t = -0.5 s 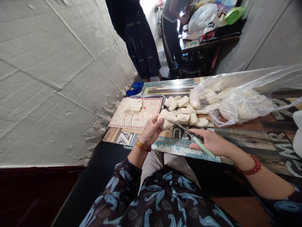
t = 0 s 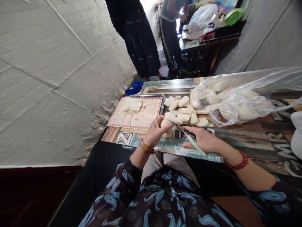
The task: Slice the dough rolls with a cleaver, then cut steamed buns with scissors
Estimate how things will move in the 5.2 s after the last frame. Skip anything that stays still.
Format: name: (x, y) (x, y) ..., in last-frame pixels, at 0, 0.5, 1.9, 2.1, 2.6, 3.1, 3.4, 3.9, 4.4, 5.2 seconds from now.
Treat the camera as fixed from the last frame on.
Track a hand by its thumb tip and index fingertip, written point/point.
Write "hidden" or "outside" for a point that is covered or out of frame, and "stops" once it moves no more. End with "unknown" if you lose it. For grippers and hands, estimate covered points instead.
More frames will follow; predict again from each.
scissors with mint green handles: (189, 136) (190, 135) (185, 133) (183, 131) (181, 127) (187, 138) (186, 140) (184, 140) (184, 139) (185, 136)
white steamed bun: (167, 124) (168, 122) (166, 123) (164, 122) (162, 121) (157, 120) (159, 122) (159, 125) (160, 124) (164, 122)
left hand: (173, 124)/(168, 121) (171, 122)/(171, 118) (168, 123)/(168, 120) (166, 121)/(167, 119) (161, 117)/(163, 117) (154, 120)/(158, 115) (156, 122)/(160, 118) (158, 127)/(159, 121) (161, 127)/(160, 121) (166, 123)/(165, 120)
right hand: (182, 145)/(180, 128) (185, 143)/(182, 128) (178, 141)/(177, 134) (177, 137)/(176, 131) (175, 131)/(176, 130) (183, 148)/(181, 130) (181, 151)/(178, 133) (178, 154)/(177, 135) (177, 153)/(178, 141) (179, 148)/(177, 136)

